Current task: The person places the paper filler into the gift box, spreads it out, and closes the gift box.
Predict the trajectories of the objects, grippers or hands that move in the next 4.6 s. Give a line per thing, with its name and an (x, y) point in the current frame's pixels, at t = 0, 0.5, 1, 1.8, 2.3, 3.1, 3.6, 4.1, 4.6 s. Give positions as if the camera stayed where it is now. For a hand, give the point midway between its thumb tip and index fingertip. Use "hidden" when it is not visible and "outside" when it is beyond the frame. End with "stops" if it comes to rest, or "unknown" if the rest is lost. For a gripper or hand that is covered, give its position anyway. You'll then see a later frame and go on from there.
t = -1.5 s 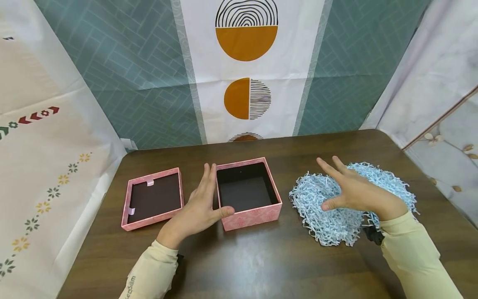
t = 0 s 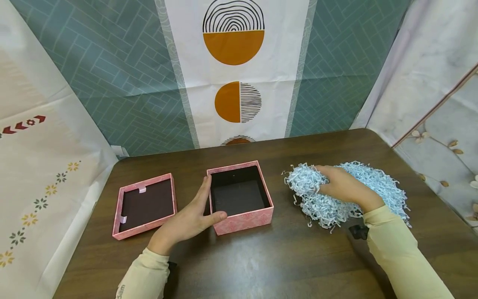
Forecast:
clump of light blue shredded paper: (320, 195) (322, 171) (332, 143) (301, 103) (251, 93) (235, 178) (228, 194) (228, 199) (228, 201)
right hand: (314, 177) (324, 153) (334, 125) (298, 80) (249, 72) (238, 163) (230, 187) (230, 200) (227, 205)

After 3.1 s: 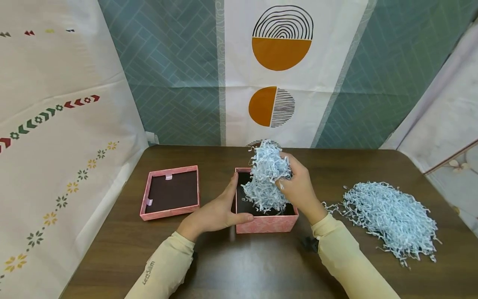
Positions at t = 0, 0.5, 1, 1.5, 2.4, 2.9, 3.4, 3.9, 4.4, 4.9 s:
clump of light blue shredded paper: (267, 178) (256, 193) (254, 197) (254, 200) (264, 200) stops
clump of light blue shredded paper: (391, 218) (391, 218) (391, 218) (391, 218) (391, 218) (391, 218) (398, 211) (371, 204) (357, 201) (363, 183)
right hand: (273, 164) (260, 186) (257, 199) (254, 204) (287, 173) (369, 165) (393, 190) (351, 194) (345, 192) (353, 170)

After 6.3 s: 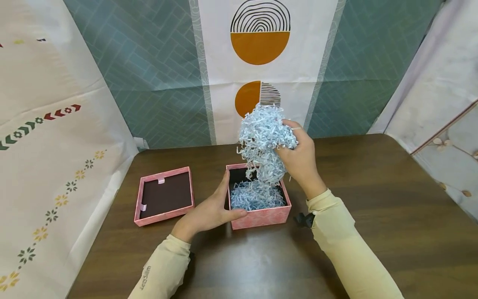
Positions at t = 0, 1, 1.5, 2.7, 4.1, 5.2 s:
clump of light blue shredded paper: (264, 144) (245, 191) (245, 192) (254, 190) stops
right hand: (275, 131) (248, 193) (247, 195) (247, 182) (326, 199) (294, 174)

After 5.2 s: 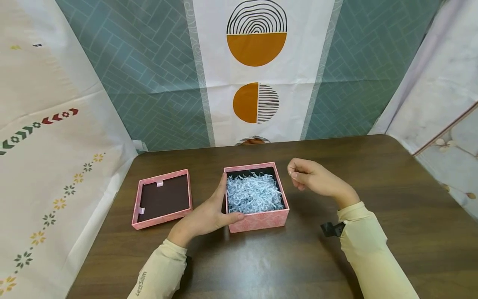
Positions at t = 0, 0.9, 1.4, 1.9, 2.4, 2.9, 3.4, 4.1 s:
pink gift box lid with ribbon bow: (163, 199) (163, 199) (163, 199) (163, 199) (161, 197) (165, 182) (175, 153) (202, 138)
left hand: (231, 192) (231, 192) (184, 176) (129, 180) (139, 196) (139, 181) (141, 162) (172, 166)
right hand: (291, 177) (268, 163) (242, 163) (173, 181) (179, 186) (188, 172) (198, 152) (225, 147)

